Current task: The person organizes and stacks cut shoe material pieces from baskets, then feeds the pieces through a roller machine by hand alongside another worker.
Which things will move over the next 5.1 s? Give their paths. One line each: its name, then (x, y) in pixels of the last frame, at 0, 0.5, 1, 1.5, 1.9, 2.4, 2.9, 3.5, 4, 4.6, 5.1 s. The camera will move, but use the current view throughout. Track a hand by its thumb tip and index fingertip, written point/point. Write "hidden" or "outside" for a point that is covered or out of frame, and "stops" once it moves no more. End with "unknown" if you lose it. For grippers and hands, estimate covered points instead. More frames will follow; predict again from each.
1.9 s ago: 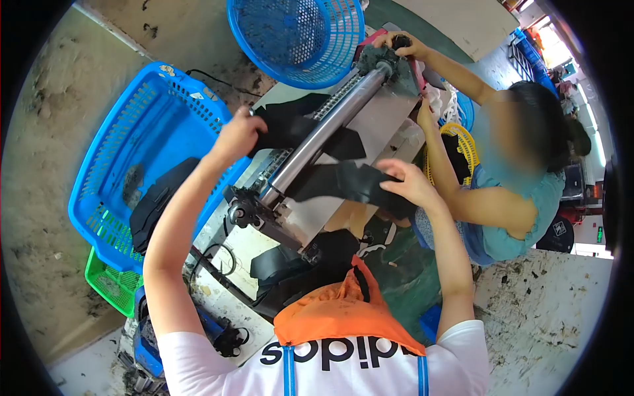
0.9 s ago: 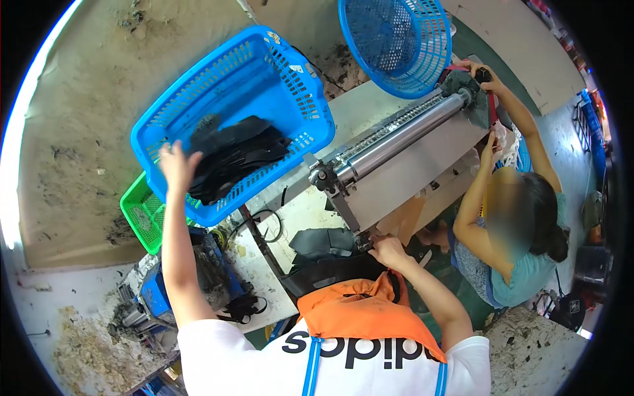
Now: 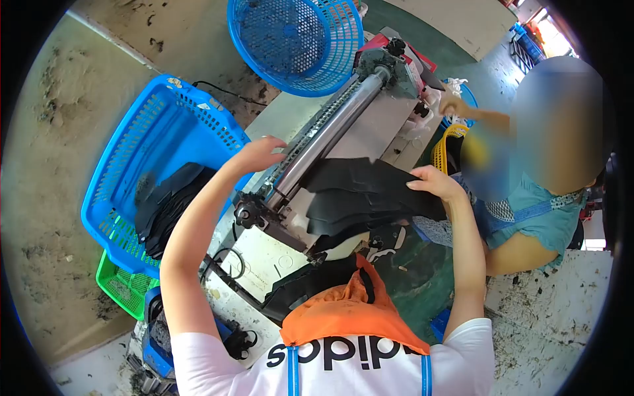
bunch of black shoe pieces: (367, 196) (366, 201) (368, 209) (392, 230) (316, 142) (269, 127) (170, 195) stops
bunch of black shoe pieces: hidden hidden hidden hidden hidden (286, 288) (291, 294) (344, 224) (370, 205) (365, 192) (370, 195)
left hand: (280, 156)/(285, 144) (265, 138)/(268, 136) (249, 119)/(248, 109) (264, 137)/(263, 127) (275, 158)/(274, 152) (208, 162)/(201, 159) (169, 247)/(155, 232) (248, 216)/(245, 189) (287, 144)/(294, 133) (266, 136)/(263, 129) (263, 138)/(263, 127)
right hand: (410, 192)/(404, 187) (409, 193)/(403, 184) (418, 200)/(409, 188) (430, 196)/(422, 180) (392, 201)/(398, 184) (316, 290)/(307, 261) (317, 284)/(314, 273) (400, 220)/(387, 206) (417, 192)/(407, 180) (412, 174)/(407, 169) (412, 169)/(404, 161)

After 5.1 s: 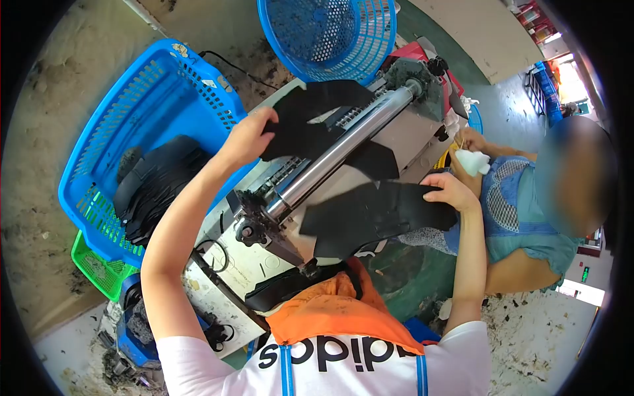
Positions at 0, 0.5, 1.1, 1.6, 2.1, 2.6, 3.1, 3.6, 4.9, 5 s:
bunch of black shoe pieces: (374, 213) (382, 234) (328, 137) (289, 131) (148, 166) stops
bunch of black shoe pieces: (282, 287) (282, 287) (282, 287) (282, 287) (278, 298) (320, 286) (377, 208) (382, 203) (399, 233) (387, 241)
left hand: (275, 136)/(278, 123) (266, 134)/(273, 121) (279, 149)/(289, 133) (243, 147)/(234, 135) (105, 180)/(92, 171) (280, 312)/(290, 284) (301, 161)/(307, 148) (287, 156)/(289, 149) (289, 157)/(280, 153) (287, 156)/(279, 148)
right hand: (427, 201)/(420, 189) (437, 214)/(427, 200) (417, 201)/(420, 184) (314, 289)/(304, 275) (314, 292)/(298, 283) (379, 275)/(364, 257) (427, 199)/(420, 191) (424, 189)/(418, 183) (433, 213)/(426, 204) (436, 229)/(428, 214)

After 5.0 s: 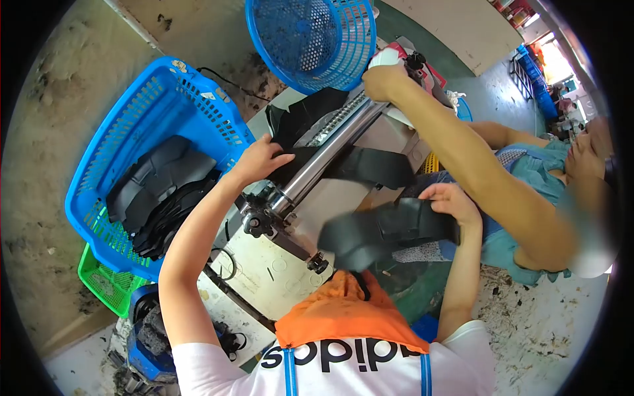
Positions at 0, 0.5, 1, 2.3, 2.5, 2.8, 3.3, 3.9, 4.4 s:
bunch of black shoe pieces: (388, 230) (371, 211) (377, 192) (168, 126) (141, 202) stops
left hand: (285, 156)/(278, 151) (203, 149)/(200, 144) (264, 166)/(265, 141) (109, 180)/(97, 174) (115, 289)/(99, 289) (326, 352)/(326, 351) (388, 354)/(388, 352) (302, 347)/(302, 349) (295, 351)/(293, 348)
right hand: (432, 208)/(423, 196) (415, 220)/(406, 210) (409, 191)/(403, 182) (362, 255)/(354, 248) (322, 313)/(313, 311) (323, 347)/(318, 346) (304, 354)/(300, 355) (286, 351)/(277, 352) (289, 349)/(281, 357)

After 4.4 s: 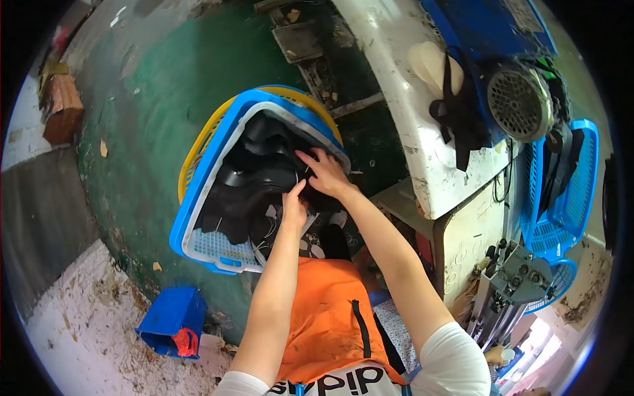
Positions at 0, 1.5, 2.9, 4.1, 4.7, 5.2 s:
tied bundle of black shoe pieces: (282, 163) (464, 144) stops
thick stack of black shoe pieces: (236, 208) (236, 208) (250, 188) (259, 189) (283, 260) (465, 274)
left hand: (302, 183)/(301, 177) (249, 303)/(252, 301) (271, 192)/(267, 192) (242, 204)/(260, 191) (259, 280)/(272, 271) (458, 299)/(455, 282)
right hand: (314, 176)/(299, 153) (292, 177)/(280, 164) (258, 155)/(269, 125) (282, 174)/(281, 174) (319, 282)/(313, 252) (486, 315)/(476, 298)

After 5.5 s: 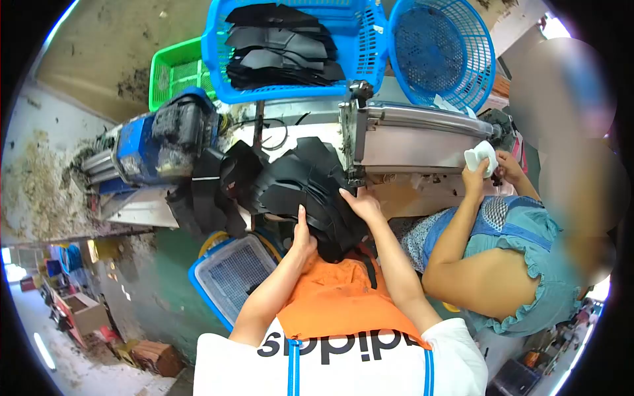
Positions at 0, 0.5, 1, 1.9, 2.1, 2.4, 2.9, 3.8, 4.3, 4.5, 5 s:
thick stack of black shoe pieces: (309, 193) (306, 175) (317, 163) stops
bunch of black shoe pieces: hidden hidden hidden (320, 190) (323, 184) (314, 189) (324, 182) (403, 187) (427, 181) (428, 176) (429, 182)
bunch of black and grey shoe pieces: hidden hidden hidden hidden hidden hidden hidden hidden hidden (424, 111) (417, 89)
left hand: (300, 207)/(315, 207) (276, 217)/(270, 218) (291, 127)/(298, 119) (305, 180)/(323, 158) (302, 181)/(314, 161) (294, 179)/(302, 169) (290, 170)/(297, 169) (402, 94)/(404, 94) (404, 107)/(408, 110) (411, 96)/(421, 93) (394, 73)/(397, 77)
right hand: (341, 192)/(359, 181) (329, 204)/(353, 190) (335, 213)/(339, 185) (342, 209)/(340, 185) (343, 209)/(337, 188) (341, 213)/(348, 181) (362, 203)/(357, 178) (456, 235)/(457, 227) (469, 213)/(473, 211) (461, 218)/(472, 201) (460, 212)/(466, 209)

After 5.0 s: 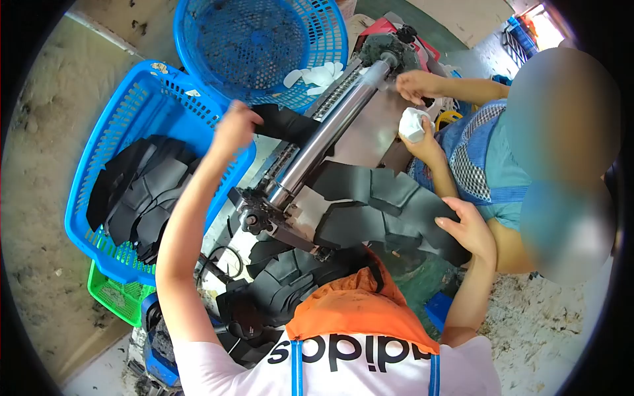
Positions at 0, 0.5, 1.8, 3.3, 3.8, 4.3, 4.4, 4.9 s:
bunch of black shoe pieces: (386, 213) (344, 232) (363, 223) (298, 123) (132, 142) (118, 182) stops
bunch of black and grey shoe pieces: (289, 126) (291, 116) (258, 98) (195, 151) stops
bunch of black shoe pieces: hidden hidden hidden hidden (296, 292) (305, 302) (341, 264) (362, 218)
left hand: (251, 124)/(258, 124) (252, 103)/(245, 97) (281, 147)/(268, 144) (250, 124)/(247, 120) (110, 173)/(106, 167) (217, 187)/(213, 172) (219, 172)/(217, 158) (294, 144)/(296, 138)
right hand: (437, 220)/(438, 202) (439, 227)/(434, 210) (432, 222)/(428, 206) (318, 270)/(317, 243) (326, 280)/(320, 258) (364, 279)/(349, 271) (391, 257)/(378, 244) (416, 214)/(405, 201)

